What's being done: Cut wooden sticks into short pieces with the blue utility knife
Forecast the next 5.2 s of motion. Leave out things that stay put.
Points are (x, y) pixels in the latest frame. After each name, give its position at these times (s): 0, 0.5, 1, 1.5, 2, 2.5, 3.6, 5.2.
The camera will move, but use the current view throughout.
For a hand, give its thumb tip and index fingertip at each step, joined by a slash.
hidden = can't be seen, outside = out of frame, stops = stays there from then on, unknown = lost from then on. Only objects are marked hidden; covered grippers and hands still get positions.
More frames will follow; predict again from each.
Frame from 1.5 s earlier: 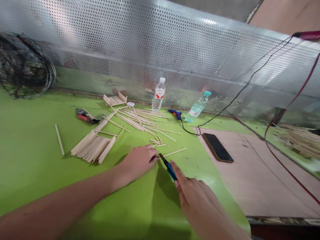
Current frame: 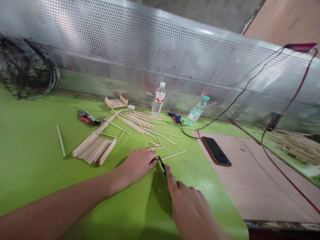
blue utility knife: (165, 169) (169, 173) (166, 171) (167, 174) (166, 171) (169, 181) (166, 175) (168, 180)
long wooden stick: (170, 156) (171, 158) (170, 158) (169, 160) (169, 160) (171, 168) (172, 160) (172, 163)
short wooden stick piece: hidden hidden (153, 159) (153, 161) (151, 161) (151, 161) (152, 151) (150, 153)
left hand: (156, 160)/(156, 165) (156, 161)/(156, 164) (154, 162)/(154, 165) (152, 158)/(153, 160) (148, 154)/(149, 157) (147, 152)/(148, 155) (156, 162)/(155, 164) (148, 169)/(153, 169)
right hand: (185, 204)/(166, 170) (186, 202)/(169, 169) (176, 201)/(166, 165) (181, 207)/(167, 169) (182, 207)/(168, 170) (179, 211)/(170, 171) (172, 199)/(162, 165) (177, 198)/(170, 172)

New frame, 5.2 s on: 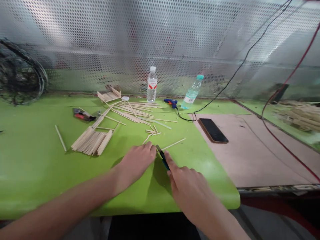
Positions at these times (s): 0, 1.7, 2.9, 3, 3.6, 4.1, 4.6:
blue utility knife: (165, 161) (166, 155) (159, 152) (161, 152) (160, 153) (163, 152) (161, 154)
long wooden stick: (169, 146) (164, 138) stops
left hand: (146, 153)/(152, 153) (145, 152)/(148, 153) (148, 147)/(147, 151) (150, 146)/(148, 152) (149, 146)/(148, 152) (148, 146)/(150, 148) (146, 147)/(148, 149)
right hand: (173, 175)/(167, 154) (179, 167)/(167, 148) (173, 173)/(161, 148) (171, 165)/(162, 147) (179, 177)/(161, 149) (171, 160)/(164, 146) (174, 173)/(162, 148)

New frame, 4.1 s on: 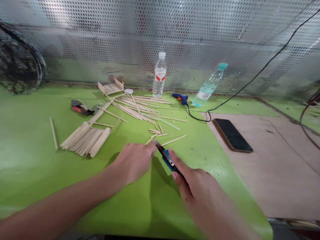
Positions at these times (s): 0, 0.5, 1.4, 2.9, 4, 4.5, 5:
blue utility knife: (169, 160) (165, 161) (168, 163) (183, 115) (172, 140) (169, 140) (177, 129)
long wooden stick: (170, 141) (170, 142) (176, 139) (176, 139) (176, 139) (163, 143) (164, 142)
short wooden stick piece: hidden hidden (151, 149) (148, 140) (148, 140) (154, 146) (155, 146)
left hand: (150, 149)/(153, 151) (148, 151)/(151, 152) (142, 152)/(147, 154) (146, 142)/(152, 144) (143, 139)/(146, 142) (149, 148)/(150, 150) (149, 149)/(150, 150)
right hand: (178, 172)/(169, 152) (181, 187)/(167, 154) (176, 180)/(170, 155) (183, 123)/(182, 119) (184, 142)/(178, 140) (180, 143)/(174, 140) (175, 134)/(177, 133)

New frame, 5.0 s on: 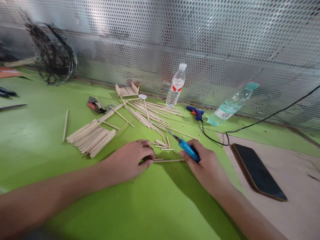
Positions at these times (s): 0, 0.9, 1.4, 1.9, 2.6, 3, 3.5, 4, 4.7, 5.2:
blue utility knife: (186, 147) (193, 136) (191, 140) (173, 177) (166, 168) (169, 171) (167, 173) (167, 175) (165, 173) (163, 171)
long wooden stick: (169, 161) (177, 161) (175, 160) (169, 161) (170, 159) stops
short wooden stick piece: (158, 159) (160, 159) (160, 159) hidden hidden (158, 157) (167, 150) stops
left hand: (150, 162)/(151, 164) (157, 161)/(162, 161) (155, 160)/(160, 166) (157, 158)/(160, 165) (156, 158)/(160, 163) (154, 157)/(156, 158) (142, 159)/(155, 157) (139, 157)/(152, 152) (150, 157)/(152, 161) (150, 155)/(154, 162)
right hand: (182, 151)/(185, 151) (192, 143)/(192, 137) (192, 149)/(189, 134) (187, 199)/(176, 173) (180, 208)/(168, 165) (180, 214)/(168, 169) (179, 203)/(169, 166) (179, 201)/(169, 163) (177, 204)/(167, 163) (171, 196)/(166, 163)

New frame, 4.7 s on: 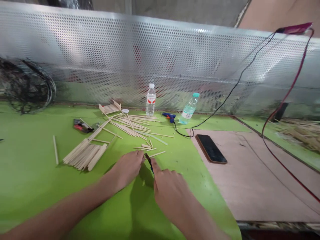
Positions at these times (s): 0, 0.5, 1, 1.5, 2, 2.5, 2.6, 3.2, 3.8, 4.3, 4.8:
right hand: (162, 184)/(152, 159) (157, 180)/(151, 159) (158, 177)/(152, 160) (158, 177)/(153, 160) (157, 180)/(152, 161) (155, 179)/(152, 159) (155, 180)/(151, 159) (155, 173)/(152, 158) (156, 181)/(152, 161) (155, 179)/(152, 160) (155, 183)/(149, 158)

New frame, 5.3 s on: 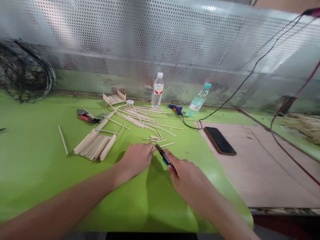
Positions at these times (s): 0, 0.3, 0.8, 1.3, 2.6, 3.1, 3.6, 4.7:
blue utility knife: (165, 157) (164, 158) (161, 156) (161, 157) (164, 161) (161, 159) (162, 157) (180, 130)
left hand: (152, 148)/(150, 155) (152, 148)/(150, 154) (150, 148)/(150, 154) (150, 149)/(150, 157) (152, 152)/(150, 160) (153, 151)/(150, 158) (152, 152)/(150, 158) (145, 144)/(149, 150)
right hand: (171, 166)/(164, 150) (171, 168)/(164, 152) (168, 168)/(162, 151) (168, 169)/(161, 150) (173, 175)/(162, 153) (170, 174)/(161, 151) (171, 174)/(162, 152) (178, 134)/(179, 122)

